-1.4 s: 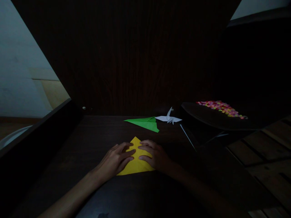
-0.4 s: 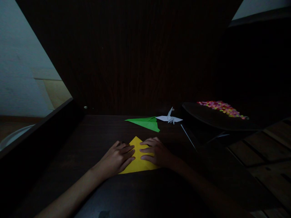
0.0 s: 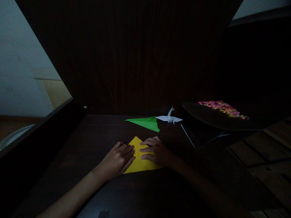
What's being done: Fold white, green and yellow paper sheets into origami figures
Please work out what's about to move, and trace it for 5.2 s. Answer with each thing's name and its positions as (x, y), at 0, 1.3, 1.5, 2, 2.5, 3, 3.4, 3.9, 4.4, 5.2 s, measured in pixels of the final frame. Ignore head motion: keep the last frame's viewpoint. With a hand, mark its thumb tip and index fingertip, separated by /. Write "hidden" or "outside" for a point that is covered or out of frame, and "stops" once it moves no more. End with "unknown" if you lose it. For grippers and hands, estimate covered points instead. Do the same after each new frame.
left hand: (134, 158)/(138, 153) (135, 156)/(139, 144) (134, 156)/(138, 142) (131, 156)/(134, 141) (124, 156)/(127, 141) (118, 155)/(125, 140) (116, 155)/(122, 147) (125, 154)/(122, 154) (125, 153)/(127, 147) (123, 154)/(126, 147)
right hand: (141, 158)/(140, 153) (140, 156)/(135, 143) (139, 160)/(136, 143) (140, 163)/(136, 147) (145, 154)/(140, 140) (150, 152)/(145, 139) (152, 153)/(153, 149) (153, 152)/(152, 149) (154, 152)/(148, 146) (153, 152)/(147, 145)

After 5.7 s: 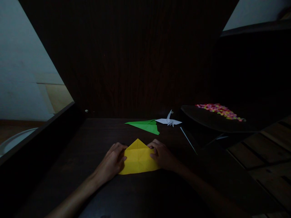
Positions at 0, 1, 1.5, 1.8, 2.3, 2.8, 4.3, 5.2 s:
yellow origami paper: (138, 159) (139, 153) (138, 154) (138, 153) (136, 147) (137, 148) (137, 155) (137, 155)
left hand: (125, 157)/(129, 150) (124, 150)/(124, 145) (125, 151)/(126, 149) (125, 151)/(126, 150) (124, 149)/(123, 147) (124, 149)/(123, 146) (119, 158)/(126, 160) (121, 152)/(125, 137)
right hand: (153, 155)/(147, 149) (153, 150)/(150, 146) (152, 148)/(150, 145) (152, 148)/(149, 142) (153, 142)/(151, 137) (154, 143)/(152, 142) (155, 152)/(150, 155) (151, 150)/(145, 139)

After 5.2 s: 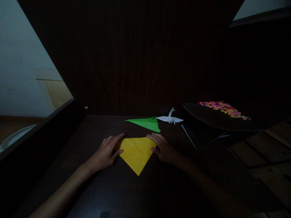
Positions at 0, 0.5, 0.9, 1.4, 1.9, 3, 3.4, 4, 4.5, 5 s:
yellow origami paper: (138, 153) (138, 156) (138, 158) (138, 158) (138, 159) (140, 160) (140, 160) (140, 154) (139, 146) (139, 146)
left hand: (121, 149)/(125, 134) (122, 150)/(127, 137) (122, 153)/(130, 150) (121, 162)/(129, 154) (128, 171)/(135, 152) (134, 175)/(140, 155) (135, 172)/(139, 155) (125, 157)/(133, 149) (124, 149)/(126, 140) (124, 150)/(126, 143)
right hand: (152, 148)/(146, 137) (152, 148)/(146, 140) (153, 149)/(148, 151) (154, 157)/(147, 151) (148, 173)/(146, 155) (143, 181)/(143, 154) (144, 170)/(143, 153) (150, 151)/(145, 147) (152, 147)/(148, 141) (152, 147)/(150, 141)

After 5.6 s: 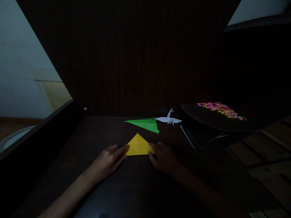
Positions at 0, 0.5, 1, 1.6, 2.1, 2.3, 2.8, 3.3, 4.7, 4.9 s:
left hand: (124, 155)/(129, 146) (119, 157)/(131, 146) (121, 158)/(132, 147) (121, 159)/(127, 158) (122, 158)/(127, 156) (121, 156)/(127, 154) (123, 155)/(129, 152) (129, 155)/(132, 151) (130, 153)/(127, 146) (130, 153)/(125, 145)
right hand: (151, 152)/(148, 145) (155, 155)/(149, 150) (151, 156)/(149, 154) (149, 151)/(146, 144) (154, 146)/(147, 138) (155, 146)/(150, 137) (153, 149)/(152, 144) (148, 162)/(143, 156) (148, 156)/(145, 147) (149, 150)/(152, 138)

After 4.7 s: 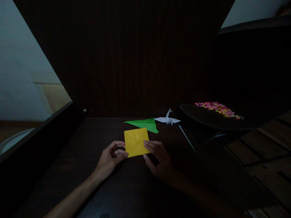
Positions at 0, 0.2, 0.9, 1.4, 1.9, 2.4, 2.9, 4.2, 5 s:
yellow origami paper: (137, 142) (137, 142) (138, 147) (137, 153) (137, 164) (136, 166) (137, 166) (135, 153) (135, 153)
left hand: (130, 153)/(126, 146) (129, 153)/(124, 145) (131, 156)/(126, 142) (133, 160)/(132, 152) (137, 165)/(139, 155) (136, 168)/(139, 156) (136, 167)/(139, 155) (135, 163)/(134, 152) (135, 163)/(135, 160)
right hand: (147, 156)/(144, 146) (148, 149)/(151, 138) (144, 152)/(146, 153) (143, 156)/(141, 152) (140, 161)/(136, 158) (144, 153)/(143, 163) (148, 147)/(145, 158) (147, 146)/(146, 153) (147, 145)/(146, 151)

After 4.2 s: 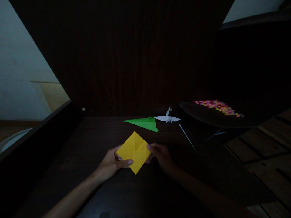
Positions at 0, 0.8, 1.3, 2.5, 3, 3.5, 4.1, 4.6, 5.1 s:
yellow origami paper: (135, 152) (135, 152) (135, 150) (137, 147) (139, 143) (139, 142) (139, 141) stops
left hand: (135, 162)/(134, 151) (135, 163)/(135, 159) (133, 156)/(134, 152) (128, 147)/(131, 151) (129, 148)/(130, 155) (130, 150)/(127, 160) (133, 154)/(130, 162) (133, 155)/(131, 160) (134, 157)/(134, 155)
right hand: (147, 145)/(146, 152) (147, 144)/(146, 150) (145, 148)/(146, 138) (143, 155)/(141, 145) (143, 155)/(142, 144) (146, 151)/(146, 140) (149, 146)/(153, 134) (149, 146)/(153, 137) (151, 145)/(152, 138)

